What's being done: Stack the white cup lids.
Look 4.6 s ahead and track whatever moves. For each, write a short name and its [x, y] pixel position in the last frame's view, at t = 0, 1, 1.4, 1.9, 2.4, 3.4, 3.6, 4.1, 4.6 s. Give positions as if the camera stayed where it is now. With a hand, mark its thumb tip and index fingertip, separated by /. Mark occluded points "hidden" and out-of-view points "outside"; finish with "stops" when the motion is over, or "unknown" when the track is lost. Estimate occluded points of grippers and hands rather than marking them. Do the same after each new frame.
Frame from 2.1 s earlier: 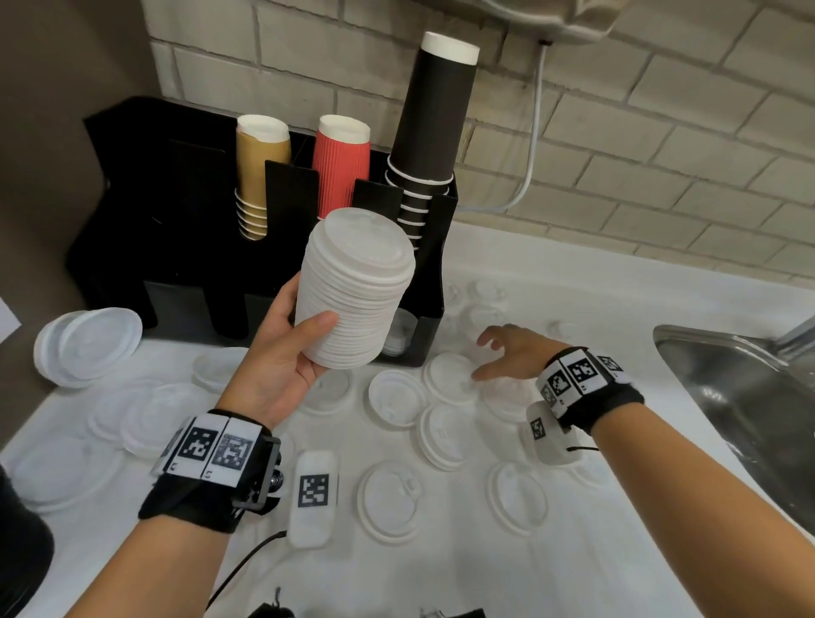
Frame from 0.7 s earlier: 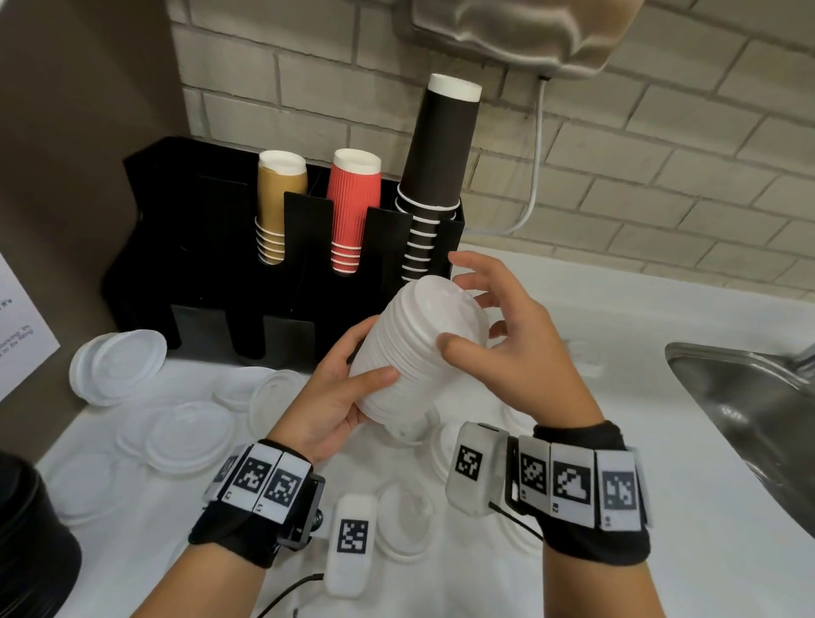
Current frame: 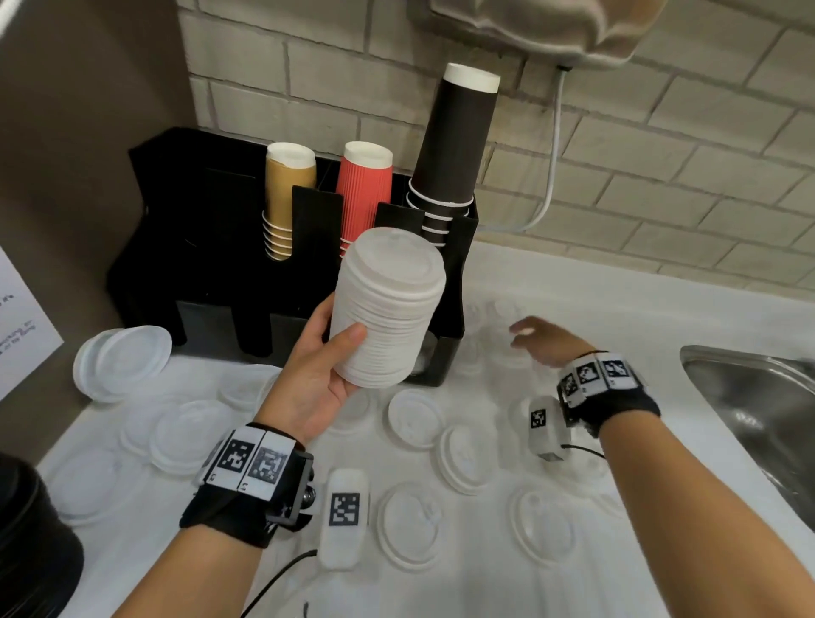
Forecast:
tall stack of white lids: [386, 308] [392, 312] [395, 318] [411, 321] [406, 297] [407, 265] [407, 268] [407, 302] [398, 345]
white cup lid: [508, 348] [530, 300] [452, 277] [435, 268] hidden hidden hidden hidden hidden
white cup lid: hidden hidden hidden hidden hidden hidden hidden [536, 289] [452, 297]
left hand: [360, 329]/[356, 288] [375, 328]/[364, 292] [387, 343]/[373, 295] [393, 348]/[386, 296] [385, 322]/[375, 278] [388, 286]/[376, 252] [389, 290]/[375, 254] [385, 320]/[378, 286] [377, 369]/[373, 318]
right hand: [514, 341]/[510, 333] [521, 289]/[534, 269] [439, 295]/[464, 231] [429, 291]/[407, 236] [566, 203]/[566, 184] [450, 334]/[471, 317] [452, 328]/[470, 306] [549, 272]/[543, 264] [448, 308]/[459, 274]

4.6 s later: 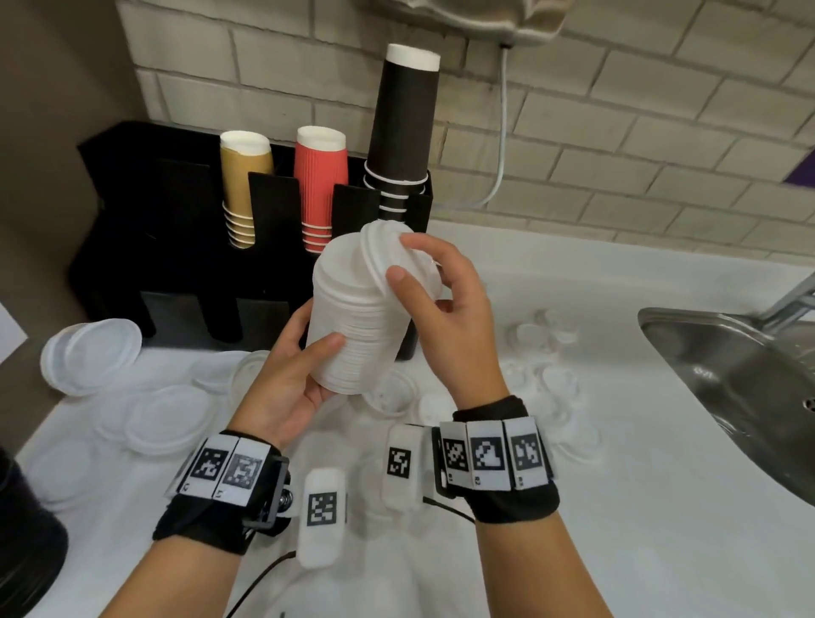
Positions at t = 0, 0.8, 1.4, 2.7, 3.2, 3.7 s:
tall stack of white lids: [358, 316] [365, 309] [363, 295] [356, 292] [344, 302] [328, 286]
white cup lid: [397, 261] [381, 258] hidden hidden hidden hidden
white cup lid: [466, 277] [466, 277] [466, 277] [408, 232] [371, 247] hidden
left hand: [337, 337]/[334, 294] [347, 334]/[345, 289] [340, 318]/[333, 279] [345, 313]/[335, 275] [324, 333]/[320, 282] [302, 314]/[299, 272]
right hand: [393, 272]/[403, 240] [360, 276]/[366, 245] [501, 252]/[509, 253] [400, 256]/[422, 214] [362, 274]/[352, 232] [411, 205]/[411, 200]

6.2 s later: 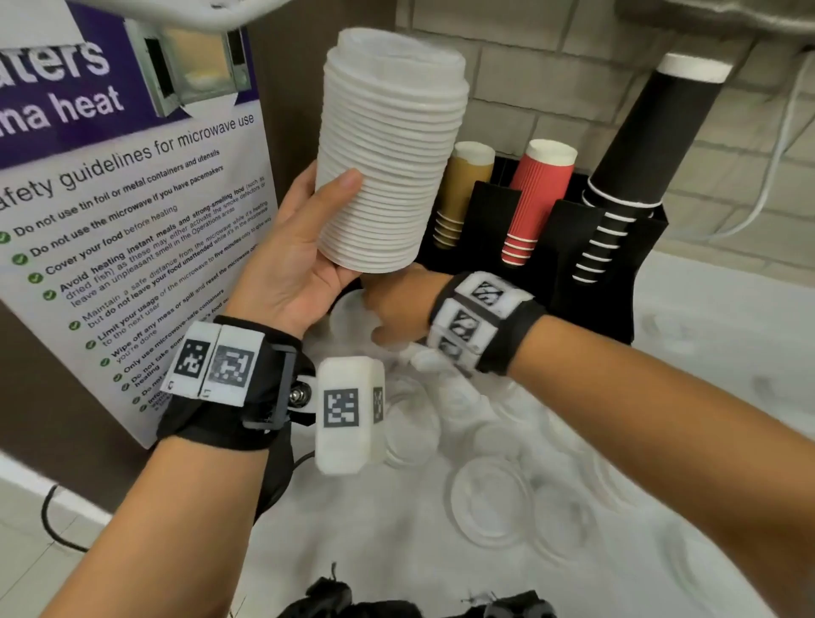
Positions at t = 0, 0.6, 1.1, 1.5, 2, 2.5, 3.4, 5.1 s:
tall stack of white lids: [387, 153] [401, 177] [417, 201] [468, 227] [471, 259] [351, 320] [305, 358] [293, 353]
left hand: [372, 176]/[360, 155] [377, 195]/[372, 178] [391, 218]/[389, 197] [451, 246]/[439, 220] [492, 312]/[464, 165] [396, 240]/[348, 290] [358, 287]/[323, 343] [470, 326]/[486, 325]
right hand: [369, 333]/[371, 300] [378, 417]/[364, 370] [426, 361]/[417, 299] [487, 300]/[490, 244] [482, 323]/[488, 264] [370, 371]/[376, 315] [307, 400]/[333, 347] unknown

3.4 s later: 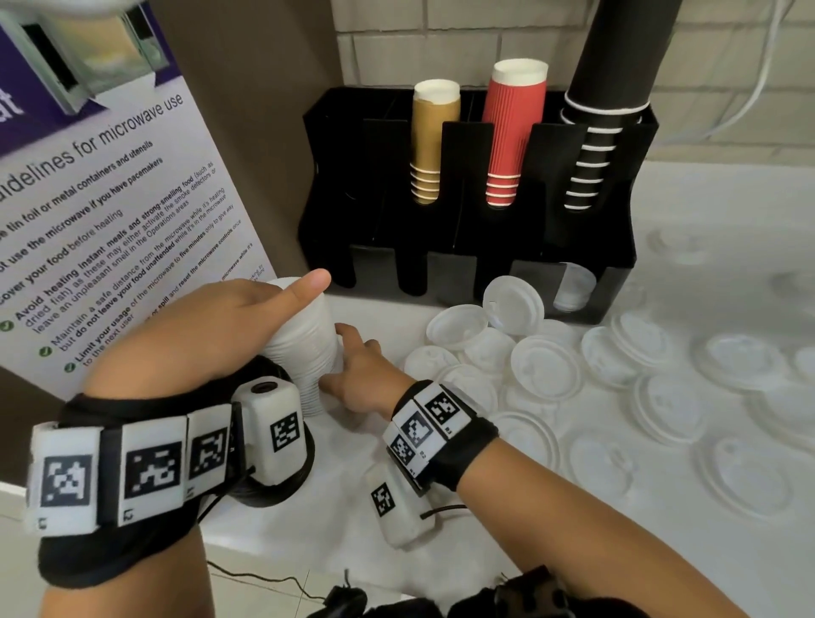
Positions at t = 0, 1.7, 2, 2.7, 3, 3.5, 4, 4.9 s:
short stack of white lids: [572, 287] hidden [584, 210] [463, 301] [454, 301] [419, 300] [434, 297] [453, 305]
white cup lid: [546, 367] [546, 367] [546, 367] [541, 363] [539, 362] [535, 360] [525, 276] [467, 301]
left hand: [326, 258]/[311, 323] [460, 277]/[476, 274] [464, 263]/[470, 248] [438, 257]/[477, 249] [431, 258]/[471, 258] [413, 271]/[420, 260] [432, 265]/[447, 254] [445, 261]/[467, 251]

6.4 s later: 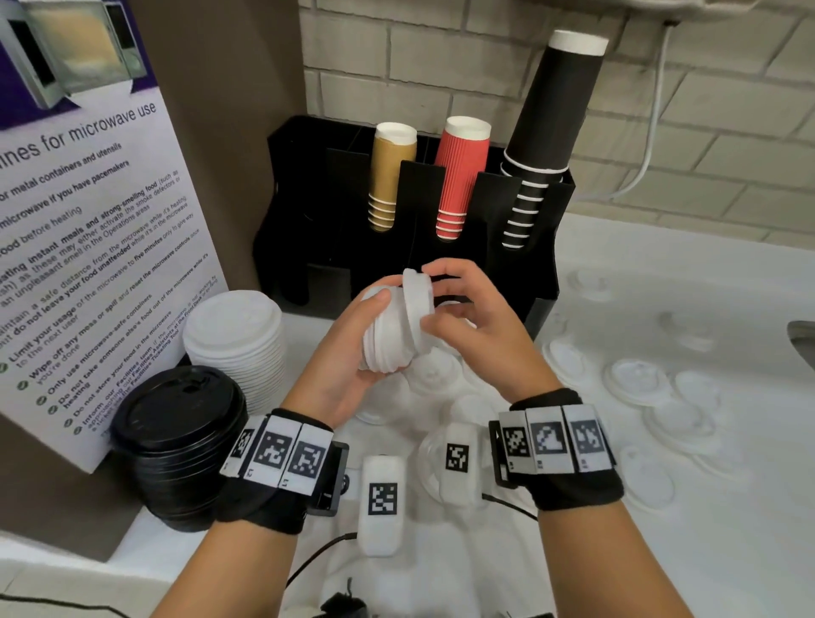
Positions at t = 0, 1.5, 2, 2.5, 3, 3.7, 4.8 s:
short stack of white lids: [387, 330] [344, 292] [357, 300] [395, 318] [355, 297] [356, 309] [384, 317]
white cup lid: hidden [364, 399] [425, 309] [415, 316] hidden hidden hidden
white cup lid: hidden hidden hidden hidden [391, 346] [396, 371] [406, 313]
left hand: [386, 293]/[411, 276] [346, 266]/[344, 243] [367, 273]/[362, 253] [395, 292]/[404, 274] [366, 271]/[357, 250] [372, 284]/[361, 263] [388, 286]/[395, 278]
right hand: [420, 318]/[422, 270] [377, 417]/[347, 368] [418, 321]/[430, 282] [418, 341]/[412, 281] [404, 311]/[395, 313] [419, 349]/[401, 336] [403, 319]/[403, 277]

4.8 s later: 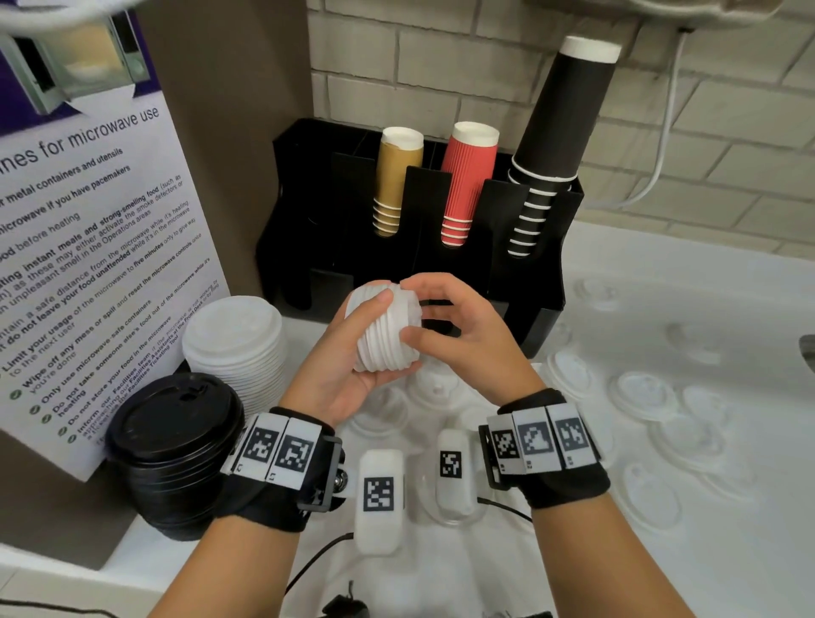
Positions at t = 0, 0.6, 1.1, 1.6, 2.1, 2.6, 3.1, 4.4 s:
short stack of white lids: [385, 327] [353, 304] [367, 312] [405, 325] [385, 321] [369, 319] [396, 325] [412, 338]
white cup lid: [381, 410] [366, 411] [432, 307] [435, 325] hidden hidden hidden hidden
white cup lid: [448, 488] [448, 488] [448, 488] [448, 488] [448, 488] [443, 493] [486, 294] [429, 321]
left hand: [390, 296]/[397, 287] [366, 286]/[355, 258] [384, 295]/[372, 265] [417, 309]/[416, 274] [409, 309]/[389, 273] [382, 309]/[368, 275] [415, 311]/[400, 279] [398, 307]/[424, 305]
right hand: [405, 330]/[405, 287] [384, 440]/[346, 384] [417, 332]/[436, 280] [422, 357]/[435, 288] [407, 351]/[428, 274] [467, 540]/[391, 460] [471, 328]/[510, 306] [416, 346]/[410, 315]

